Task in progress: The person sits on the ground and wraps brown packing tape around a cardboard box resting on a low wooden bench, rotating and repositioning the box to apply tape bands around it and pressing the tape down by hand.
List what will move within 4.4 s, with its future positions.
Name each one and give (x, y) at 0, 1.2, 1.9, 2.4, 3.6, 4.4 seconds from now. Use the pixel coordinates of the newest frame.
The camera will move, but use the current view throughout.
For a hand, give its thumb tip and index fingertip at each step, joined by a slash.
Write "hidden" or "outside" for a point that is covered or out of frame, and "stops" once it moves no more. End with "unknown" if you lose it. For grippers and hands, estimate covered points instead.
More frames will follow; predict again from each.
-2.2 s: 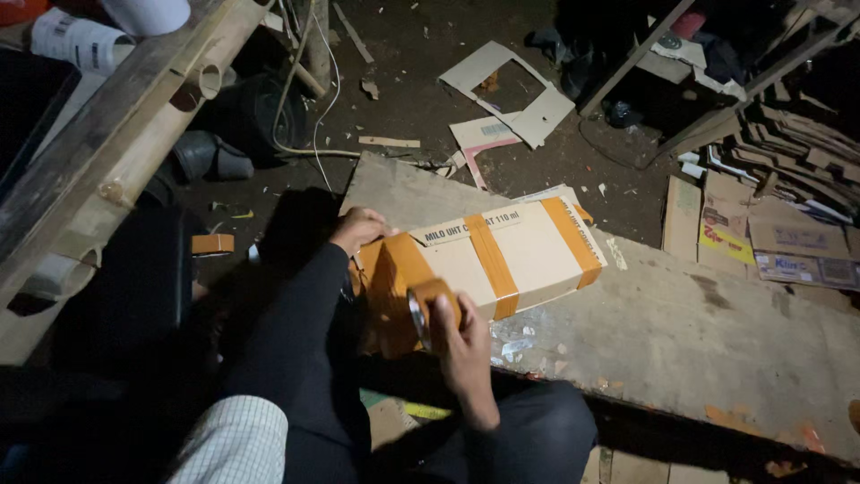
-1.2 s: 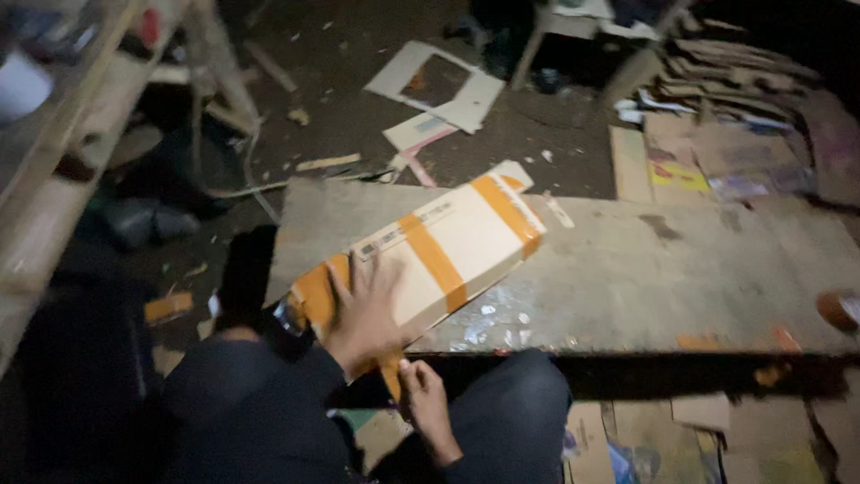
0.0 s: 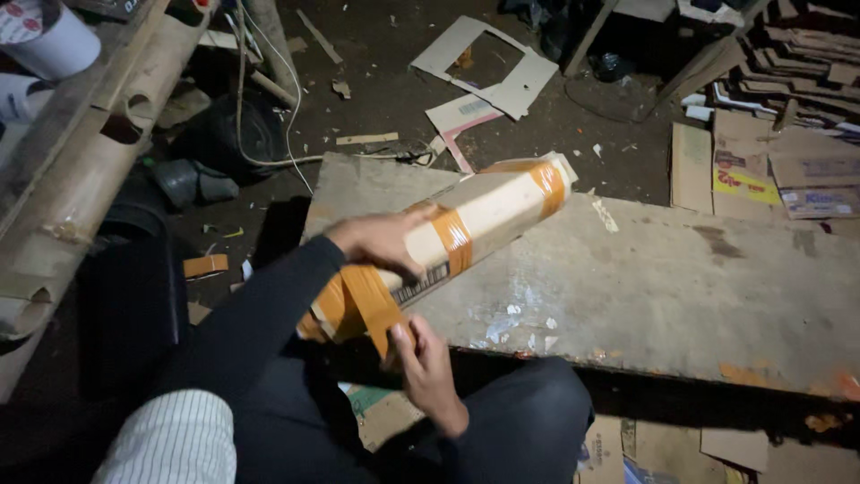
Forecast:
cardboard box with tape bands: (441, 245) (472, 291) (455, 248) (452, 254) (484, 288) (470, 259)
brown packing tape roll: (396, 344) (390, 380) (398, 302) (404, 350) (417, 400) (410, 345)
left hand: (426, 282)/(442, 198) (443, 335)/(489, 260) (350, 297)/(364, 221) (382, 315)/(367, 220) (376, 330)/(427, 267) (370, 287)/(408, 232)
right hand: (397, 327)/(397, 344) (392, 359)/(386, 367) (405, 263)/(398, 276) (415, 326)/(401, 341) (433, 380)/(417, 385) (424, 320)/(416, 330)

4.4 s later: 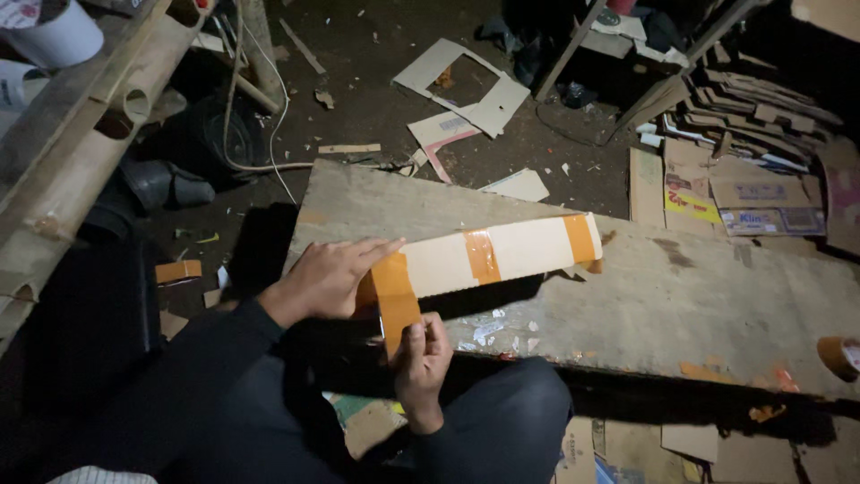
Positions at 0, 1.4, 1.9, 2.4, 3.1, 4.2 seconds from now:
cardboard box with tape bands: (464, 262) (459, 277) (463, 274) (463, 274) (463, 274) (456, 318)
brown packing tape roll: (404, 347) (385, 345) (389, 345) (404, 347) (402, 358) (377, 443)
left hand: (362, 291)/(402, 237) (349, 331)/(398, 309) (386, 375)/(375, 325) (407, 379)/(388, 316) (400, 390)/(395, 326) (382, 434)/(391, 430)
right hand: (417, 323)/(407, 333) (423, 303)/(451, 265) (515, 330)/(506, 310) (497, 332)/(495, 319) (464, 347)/(449, 321) (395, 368)/(380, 330)

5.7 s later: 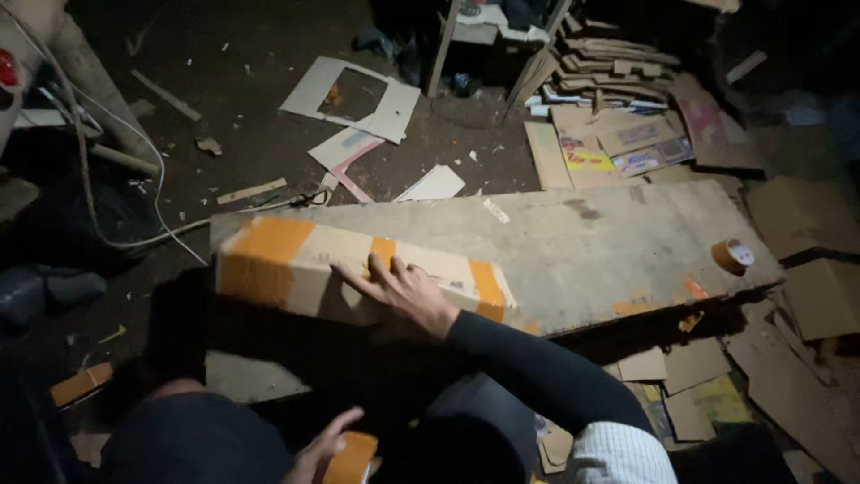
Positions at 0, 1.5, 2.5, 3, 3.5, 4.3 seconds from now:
cardboard box with tape bands: (370, 280) (364, 269) (363, 264) stops
brown packing tape roll: (349, 460) (311, 337) (516, 303) stops
left hand: (357, 401)/(371, 419) (285, 345)/(331, 330) (338, 430)/(306, 421) (365, 417)/(349, 403) (365, 412)/(350, 396) (364, 419)/(353, 391)
right hand: (382, 326)/(347, 268) (406, 296)/(411, 277) (427, 400)/(430, 397) (387, 409)/(393, 394) (390, 403)/(391, 396) (392, 397)/(395, 394)

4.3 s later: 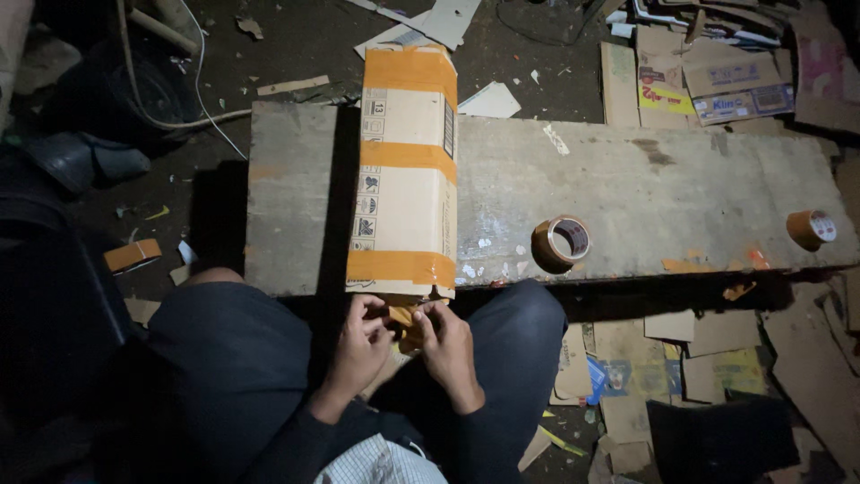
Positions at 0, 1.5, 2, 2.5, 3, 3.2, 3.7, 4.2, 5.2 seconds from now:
cardboard box with tape bands: (406, 175) (406, 175) (406, 175) (410, 180) (409, 177) (411, 171) (406, 171) (405, 175) (354, 170)
left hand: (389, 329)/(382, 303) (362, 347)/(383, 347) (370, 328)/(353, 272) (391, 298)/(420, 279) (413, 300)/(421, 286) (406, 295)/(419, 282) (405, 296)/(417, 273) (409, 262)/(371, 202) (340, 257)/(283, 206)
right hand: (419, 314)/(422, 312) (408, 322)/(416, 322) (420, 314)/(408, 317) (425, 311)/(431, 317) (426, 331)/(429, 327) (444, 289)/(450, 283) (413, 242)/(450, 188) (435, 247)/(437, 234) (412, 290)/(396, 262)

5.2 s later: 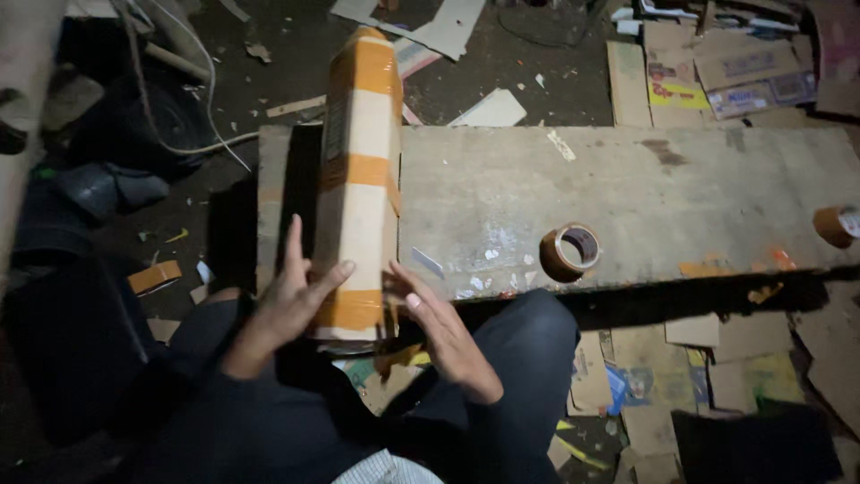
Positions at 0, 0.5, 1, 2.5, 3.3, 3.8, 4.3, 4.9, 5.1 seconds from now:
cardboard box with tape bands: (359, 188) (365, 213) (385, 208) stops
left hand: (348, 274)/(292, 226) (332, 279)/(343, 254) (384, 341)/(367, 299) (416, 391)/(403, 383) (400, 334)/(439, 304) (390, 390)/(386, 381) (402, 354)/(424, 354) (395, 363)/(402, 359) (392, 390)/(395, 377)
right hand: (419, 305)/(402, 276) (427, 315)/(408, 309) (444, 343)/(427, 343) (431, 375)/(412, 372) (427, 356)/(431, 360) (436, 384)/(417, 383) (427, 405)/(411, 410) (421, 357)/(404, 354) (427, 369)/(414, 356)

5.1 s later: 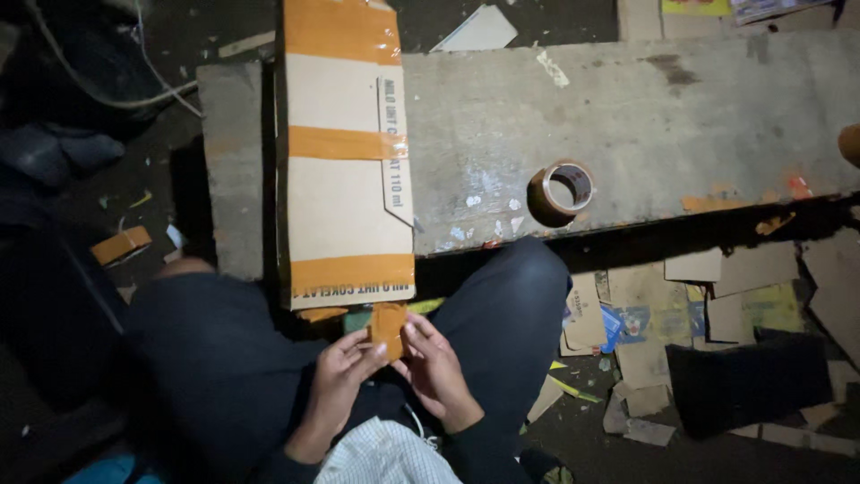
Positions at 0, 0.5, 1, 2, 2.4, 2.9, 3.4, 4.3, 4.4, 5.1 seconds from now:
cardboard box with tape bands: (347, 155) (347, 155) (347, 155) (347, 155) (347, 155) (346, 154) (363, 158) (374, 153) stops
left hand: (378, 347)/(381, 334) (394, 359)/(397, 352) (388, 352)/(399, 358) (402, 383)/(421, 371) (369, 372)/(365, 334) (370, 296)/(402, 260) (388, 281)/(398, 241) (390, 270)/(327, 217) (392, 271)/(332, 223) (383, 330)/(360, 287)
right hand: (411, 325)/(398, 312) (413, 348)/(406, 342) (407, 348)/(404, 341) (426, 323)/(395, 327) (401, 318)/(391, 333) (421, 317)/(422, 316) (415, 205)/(407, 179) (454, 217)/(445, 216) (461, 247)/(480, 229) (424, 323)/(411, 328)

